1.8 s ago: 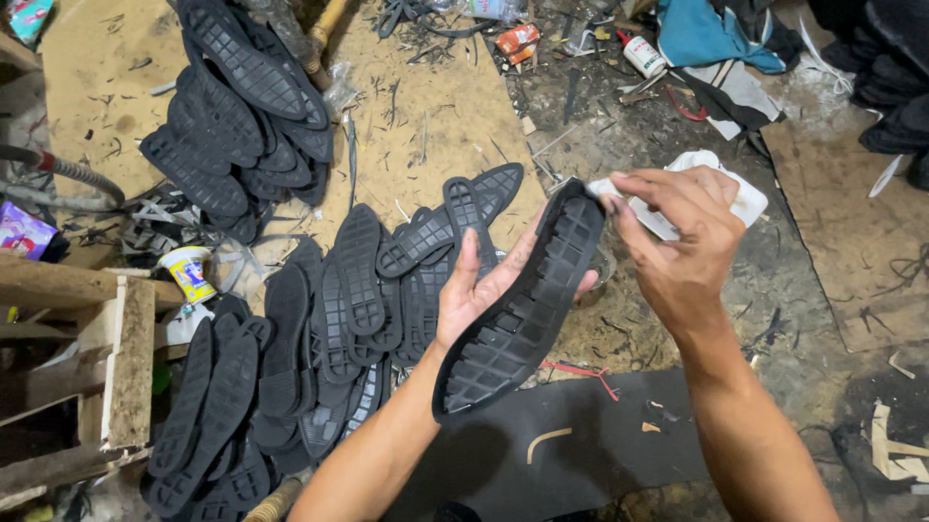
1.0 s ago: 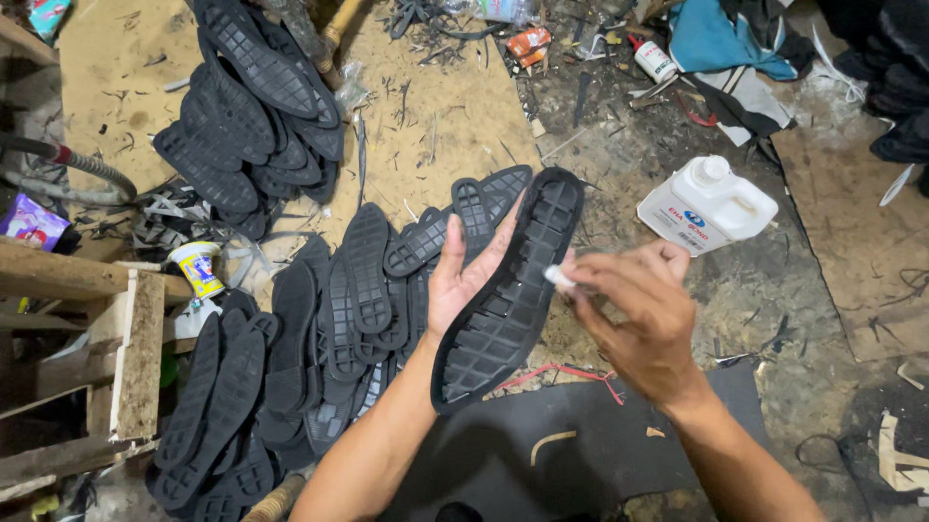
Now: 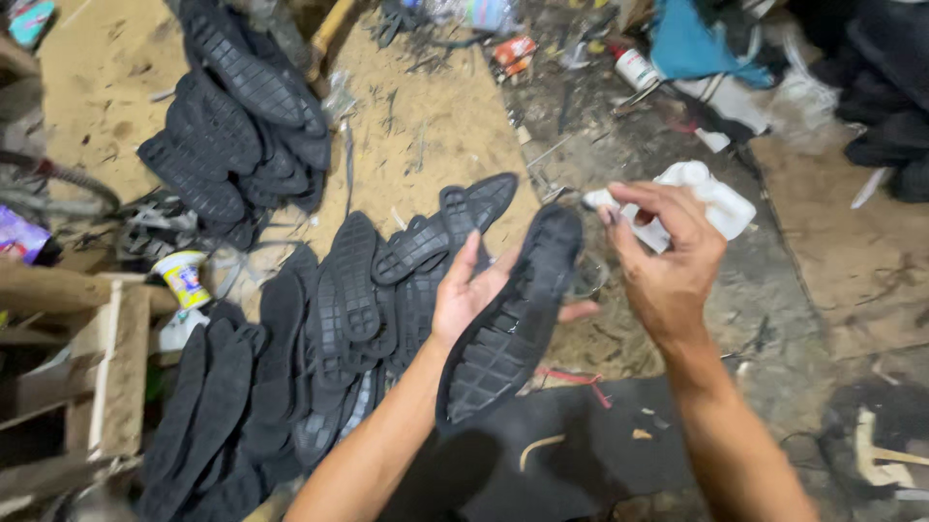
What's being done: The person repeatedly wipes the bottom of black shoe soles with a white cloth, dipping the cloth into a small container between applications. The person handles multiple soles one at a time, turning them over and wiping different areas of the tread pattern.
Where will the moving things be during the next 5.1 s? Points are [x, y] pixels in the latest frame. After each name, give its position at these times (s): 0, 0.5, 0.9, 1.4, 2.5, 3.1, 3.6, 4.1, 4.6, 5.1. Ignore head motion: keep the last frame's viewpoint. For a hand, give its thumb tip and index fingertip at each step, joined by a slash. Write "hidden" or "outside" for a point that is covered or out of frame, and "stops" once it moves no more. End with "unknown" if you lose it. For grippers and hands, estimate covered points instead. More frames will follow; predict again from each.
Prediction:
small white cloth wad: [599, 200] [613, 226] [596, 232] [531, 292] [486, 334] [538, 265] [527, 287] [529, 278] [472, 349] [516, 275]
black shoe sole: [515, 319] [486, 300] [513, 288] [495, 279] [487, 266] [496, 269] [494, 271] [494, 268] [484, 263] [504, 260]
left hand: [470, 239]/[546, 230] [465, 235]/[523, 214] [449, 229]/[531, 216] [432, 227]/[511, 209] [428, 222]/[500, 202] [431, 222]/[511, 206] [431, 227]/[503, 217] [431, 223]/[507, 218] [429, 218]/[493, 198] [440, 220]/[518, 201]
right hand: [609, 214]/[617, 189] [621, 244]/[629, 212] [603, 243]/[611, 220] [546, 297]/[540, 275] [511, 344]/[509, 322] [550, 281]/[550, 262] [539, 306]/[538, 288] [544, 298]/[541, 275] [493, 363]/[493, 347] [518, 298]/[518, 280]

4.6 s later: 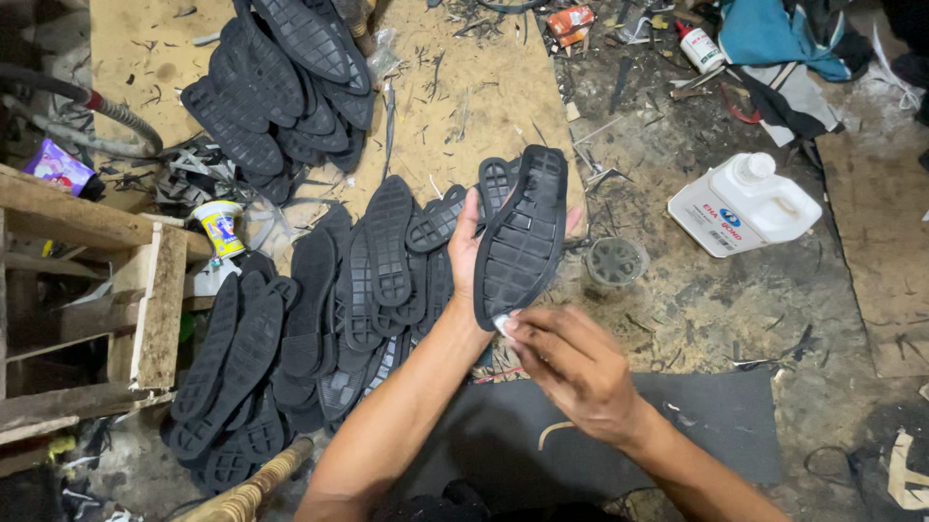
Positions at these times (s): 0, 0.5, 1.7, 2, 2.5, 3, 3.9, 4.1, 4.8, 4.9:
small white cloth wad: [505, 325] [560, 253] [644, 176] [639, 182] [591, 238] [647, 173] [519, 314] [575, 262] [610, 286] [624, 275]
black shoe sole: [523, 239] [545, 238] [571, 265] [570, 269] [552, 254] [565, 270] [530, 242] [535, 243] [511, 248] [519, 255]
left hand: [470, 187]/[540, 172] [483, 191]/[566, 177] [526, 250]/[600, 206] [524, 257]/[595, 214] [510, 241]/[574, 215] [509, 258]/[590, 219] [497, 222]/[549, 183] [500, 219]/[568, 208] [492, 195]/[557, 173] [502, 212]/[556, 176]
right hand: [525, 341]/[528, 325] [559, 278]/[562, 259] [651, 187]/[657, 164] [646, 195]/[652, 172] [607, 249]/[606, 230] [656, 189]/[656, 167] [528, 338]/[530, 321] [569, 291]/[571, 270] [621, 307]/[625, 280] [633, 291]/[643, 265]

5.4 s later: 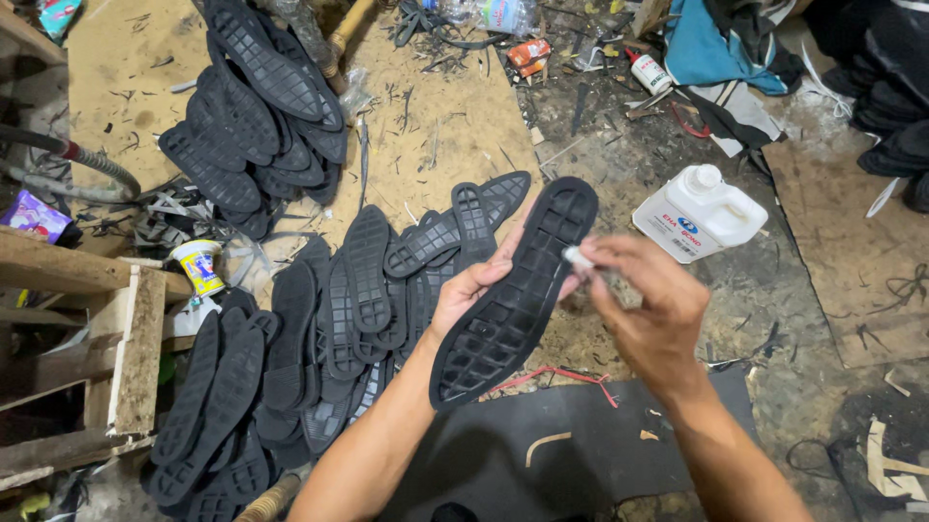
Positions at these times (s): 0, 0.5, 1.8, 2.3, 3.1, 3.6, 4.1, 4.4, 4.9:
small white cloth wad: [578, 257] [606, 202] [628, 257] [620, 256] [602, 262] [545, 247] [508, 301] [516, 272] [492, 313]
black shoe sole: [473, 229] [473, 229] [481, 248] [493, 252] [502, 248] [530, 264] [528, 251] [525, 246] [500, 242]
left hand: [498, 268]/[546, 212] [516, 284]/[567, 219] [497, 241]/[465, 227] [481, 231]/[490, 202] [481, 225]/[510, 175] [518, 236]/[536, 194] [505, 233]/[520, 195] [506, 230]/[522, 190] [472, 212]/[493, 177]
right hand: [589, 270]/[589, 249] [614, 212]/[618, 191] [627, 263]/[633, 238] [622, 265]/[627, 246] [604, 268]/[606, 249] [553, 260]/[559, 230] [526, 320]/[524, 289] [530, 286]/[533, 263] [508, 333]/[508, 307]

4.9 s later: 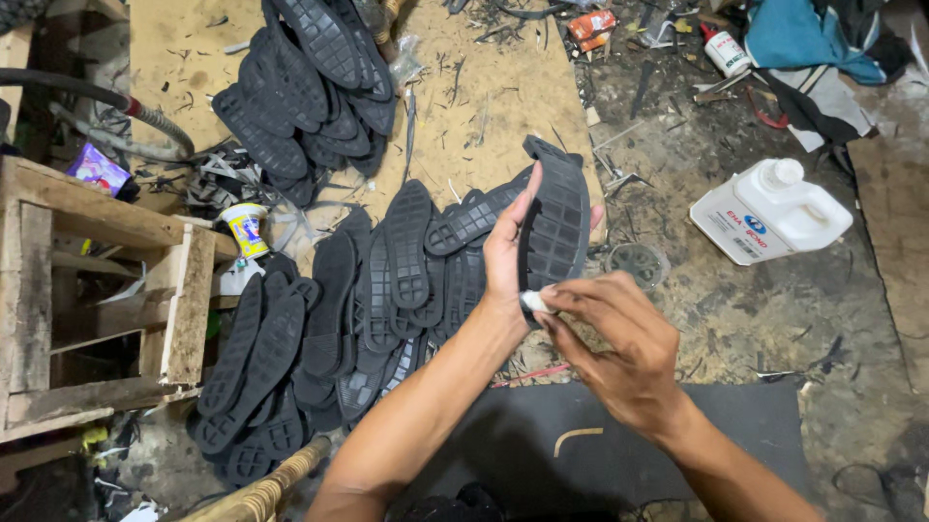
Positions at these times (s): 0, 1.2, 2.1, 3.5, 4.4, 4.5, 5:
small white cloth wad: [536, 302] [561, 289] [673, 228] [580, 279] [651, 186] [638, 202] [652, 180]
black shoe sole: [555, 229] [541, 227] [550, 230] [583, 284] [589, 299] stops
left hand: [520, 194]/[546, 158] [510, 183]/[539, 154] [512, 192]/[568, 162] [585, 240]/[606, 190] [592, 248]/[627, 196] stops
right hand: [551, 323]/[555, 297] [578, 307]/[582, 285] [684, 244]/[699, 223] [587, 296]/[601, 275] [656, 209]/[674, 185] [650, 213]/[664, 190] [659, 205]/[676, 179]

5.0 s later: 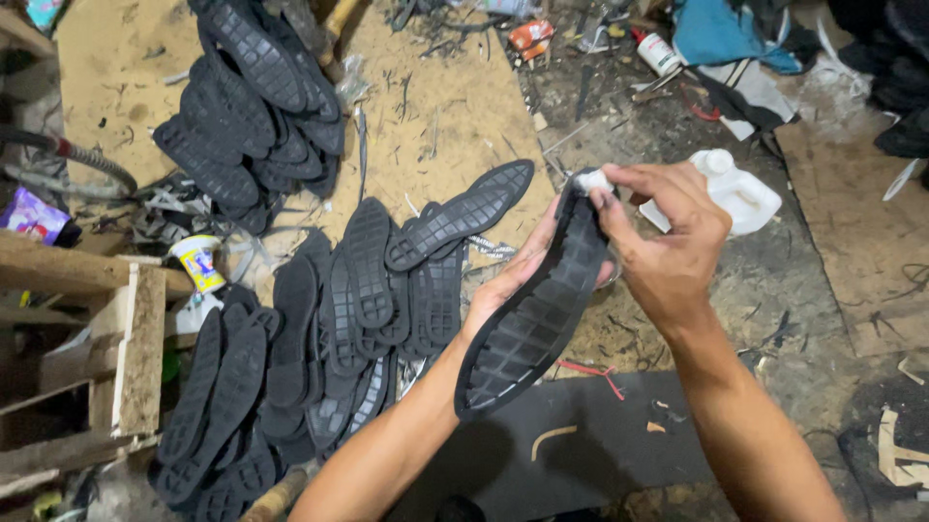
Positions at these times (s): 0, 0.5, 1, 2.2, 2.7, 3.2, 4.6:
small white cloth wad: [592, 181] [574, 198] [554, 205] [568, 195] [561, 220] [552, 227] [547, 236]
black shoe sole: [541, 302] [527, 318] [510, 323] [513, 324] [491, 324] [491, 322] [481, 309]
left hand: [536, 252]/[569, 198] [523, 272]/[548, 217] [510, 267]/[531, 212] [510, 277]/[532, 220] [483, 275]/[500, 219] [480, 273]/[491, 217] [449, 285]/[494, 234]
right hand: [601, 204]/[613, 178] [583, 217]/[593, 190] [560, 226]/[569, 200] [583, 217]/[588, 188] [570, 230]/[574, 208] [564, 244]/[564, 220] [554, 243]/[554, 217]

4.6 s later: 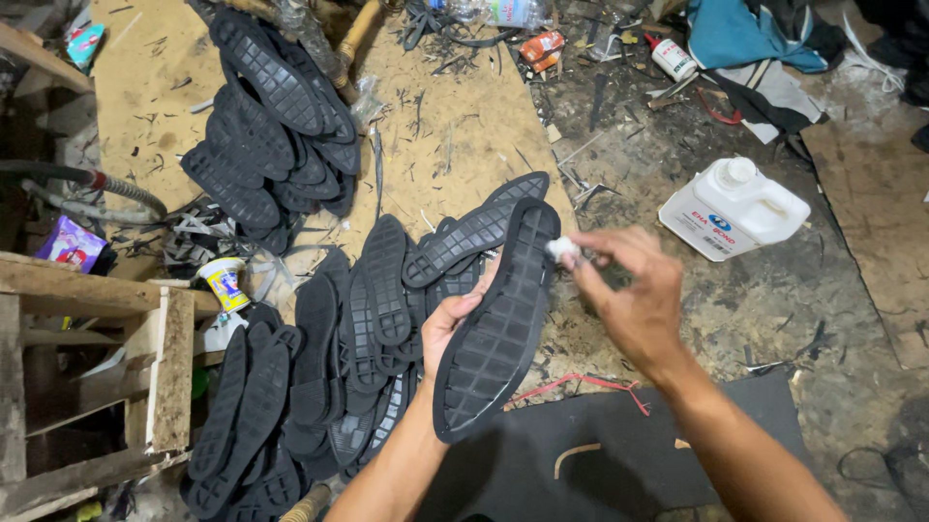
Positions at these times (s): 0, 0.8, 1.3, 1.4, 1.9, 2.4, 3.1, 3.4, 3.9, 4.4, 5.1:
small white cloth wad: [563, 251] [522, 311] [546, 244] [558, 214] [562, 186] [509, 274] [531, 258] [513, 306] [485, 348] [522, 284] [515, 328]
black shoe sole: [498, 325] [473, 304] [488, 296] [489, 298] [518, 308] [506, 293] [486, 259] [479, 252] [490, 259] [508, 278] [441, 276]
left hand: [465, 302]/[509, 249] [441, 273]/[479, 267] [450, 274]/[492, 227] [455, 280]/[504, 226] [479, 297]/[539, 230] [465, 244]/[514, 220] [452, 239]/[486, 193] [444, 232]/[482, 193] [456, 239]/[485, 190] [481, 266]/[517, 207] [399, 237]/[436, 222]
right hand: [570, 258]/[569, 232] [529, 329]/[531, 311] [562, 257]/[561, 240] [568, 230]/[568, 207] [567, 200]/[572, 178] [521, 284]/[516, 265] [538, 272]/[539, 255] [520, 329]/[519, 308] [506, 359]/[506, 347] [538, 297]/[536, 278] [525, 344]/[519, 321]

